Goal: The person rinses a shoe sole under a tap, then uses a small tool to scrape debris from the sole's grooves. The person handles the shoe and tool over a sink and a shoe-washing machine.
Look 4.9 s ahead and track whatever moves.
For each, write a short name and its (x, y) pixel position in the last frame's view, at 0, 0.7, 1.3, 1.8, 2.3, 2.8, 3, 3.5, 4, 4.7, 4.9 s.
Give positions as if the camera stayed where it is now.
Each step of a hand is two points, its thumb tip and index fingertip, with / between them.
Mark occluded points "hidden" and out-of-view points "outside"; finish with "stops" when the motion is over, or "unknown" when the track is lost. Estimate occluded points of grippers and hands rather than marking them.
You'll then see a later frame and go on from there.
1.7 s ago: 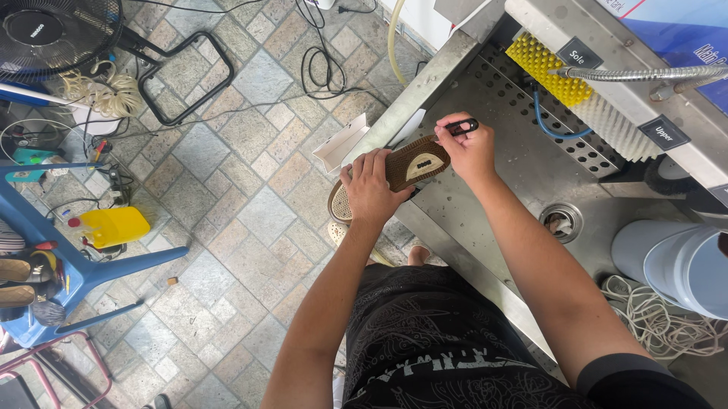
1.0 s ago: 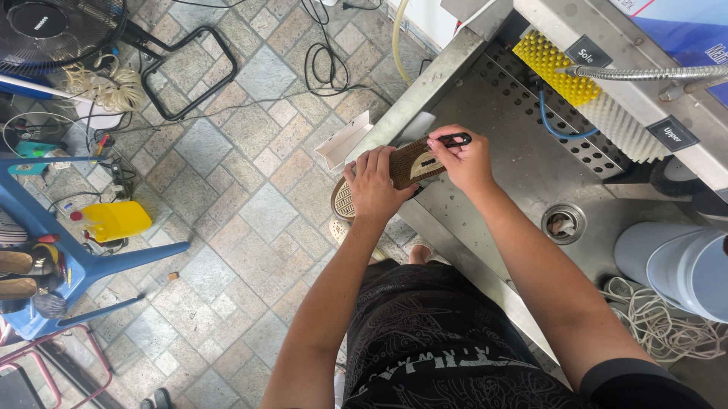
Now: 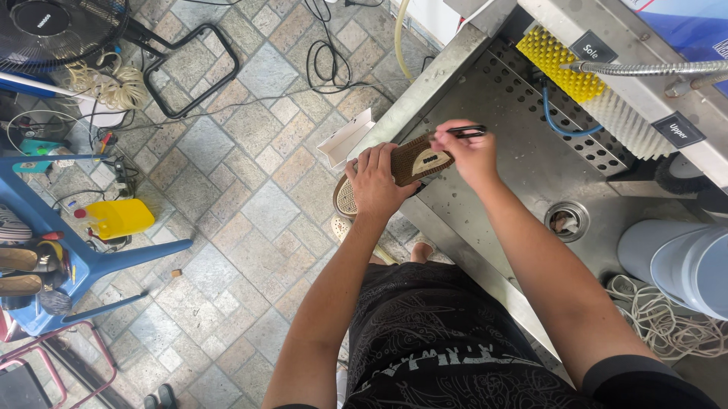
small black scraping tool: (461, 133) (444, 143) (437, 132) (440, 126) (440, 122) (436, 128) (434, 129) (449, 131) (450, 138) (445, 144) (442, 144)
right hand: (441, 134)/(440, 128) (428, 147)/(431, 140) (429, 142)/(432, 136) (429, 138)/(436, 130) (428, 137)/(433, 126) (427, 140)/(431, 131) (427, 140)/(432, 129) (433, 143)/(443, 136) (433, 145)/(443, 143) (428, 152)/(439, 150) (427, 153)/(436, 151)

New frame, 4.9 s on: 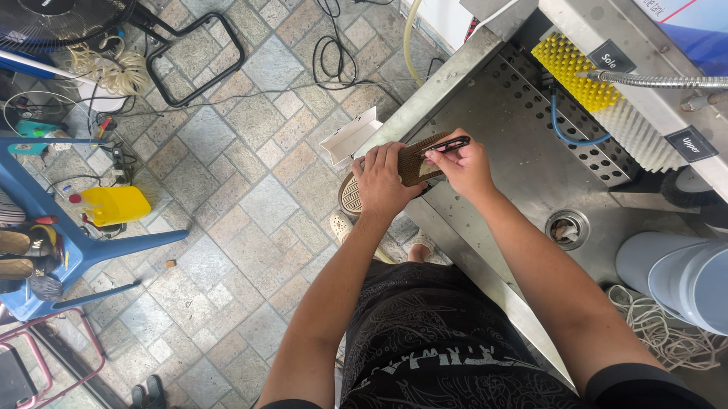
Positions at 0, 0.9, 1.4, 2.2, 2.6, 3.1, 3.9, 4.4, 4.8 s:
small black scraping tool: (447, 145) (459, 137) (448, 143) (446, 138) (446, 138) (445, 143) (445, 142) (449, 134) (433, 142)
right hand: (432, 153)/(440, 152) (439, 143)/(451, 142) (431, 149)/(440, 148) (430, 146)/(439, 143) (429, 146)/(438, 144) (425, 149)/(435, 149) (427, 148)/(437, 148) (430, 141)/(443, 141) (418, 148)/(429, 146)

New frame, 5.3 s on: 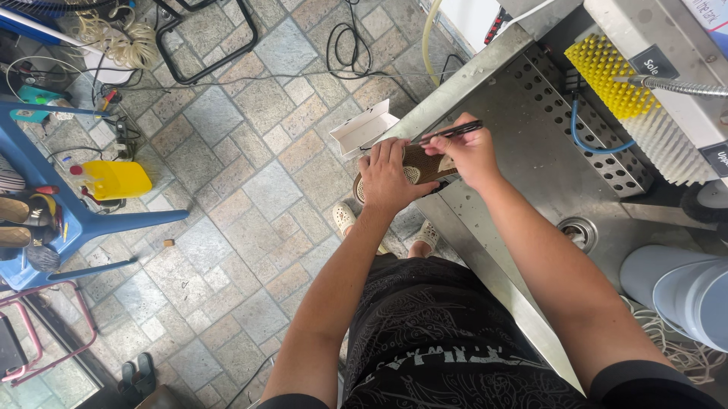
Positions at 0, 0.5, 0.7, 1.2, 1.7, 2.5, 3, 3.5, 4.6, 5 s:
small black scraping tool: (453, 132) (449, 136) (449, 134) (454, 124) (469, 160) (472, 150) (462, 155) (476, 145) (464, 133) (455, 135)
right hand: (435, 137)/(449, 136) (432, 142)/(443, 142) (432, 140)/(443, 141) (437, 133)/(447, 131) (448, 158)/(463, 166) (451, 156)/(458, 155) (443, 158)/(451, 159) (457, 151)/(468, 150) (446, 146)/(459, 135) (440, 150)/(450, 139)

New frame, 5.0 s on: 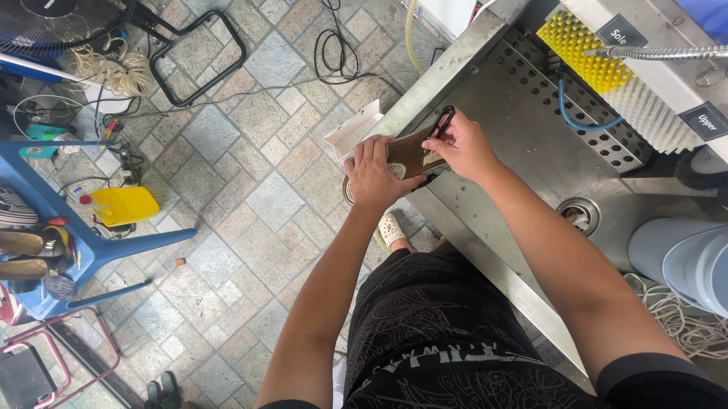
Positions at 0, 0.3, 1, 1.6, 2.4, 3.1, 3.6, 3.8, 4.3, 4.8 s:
small black scraping tool: (440, 126) (454, 123) (455, 141) (493, 122) (487, 123) (494, 119) (477, 112) (483, 100) (480, 117) (471, 125)
left hand: (422, 183)/(390, 138) (423, 182)/(390, 138) (421, 182)/(388, 138) (420, 184)/(406, 134) stops
right hand: (427, 142)/(436, 130) (438, 137)/(450, 126) (436, 150)/(453, 145) (473, 120)/(489, 123) (467, 127)/(481, 127) (476, 123)/(489, 122) (463, 122)/(476, 115) (464, 113)/(476, 101) (458, 124)/(475, 122) (449, 129)/(467, 131)

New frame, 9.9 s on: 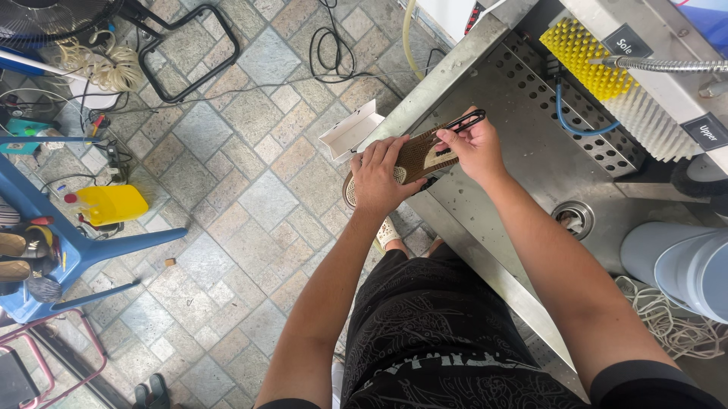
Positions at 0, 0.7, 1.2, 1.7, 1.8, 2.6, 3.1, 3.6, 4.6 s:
small black scraping tool: (462, 124) (463, 122) (451, 124) (451, 125) (450, 126) (458, 126) (494, 117) (497, 120) (437, 165)
left hand: (424, 187)/(405, 136) (425, 186)/(406, 135) (426, 186)/(407, 135) (425, 186)/(407, 136) (426, 186)/(407, 135) (426, 186)/(407, 135) (435, 189)/(443, 170) (436, 182)/(422, 146) (413, 187)/(387, 134)
right hand: (443, 132)/(456, 129) (446, 131)/(457, 128) (436, 133)/(448, 133) (435, 134)/(446, 135) (434, 134)/(447, 135) (440, 132)/(452, 130) (493, 110)/(489, 114) (495, 113)/(489, 118) (441, 165)/(450, 163)

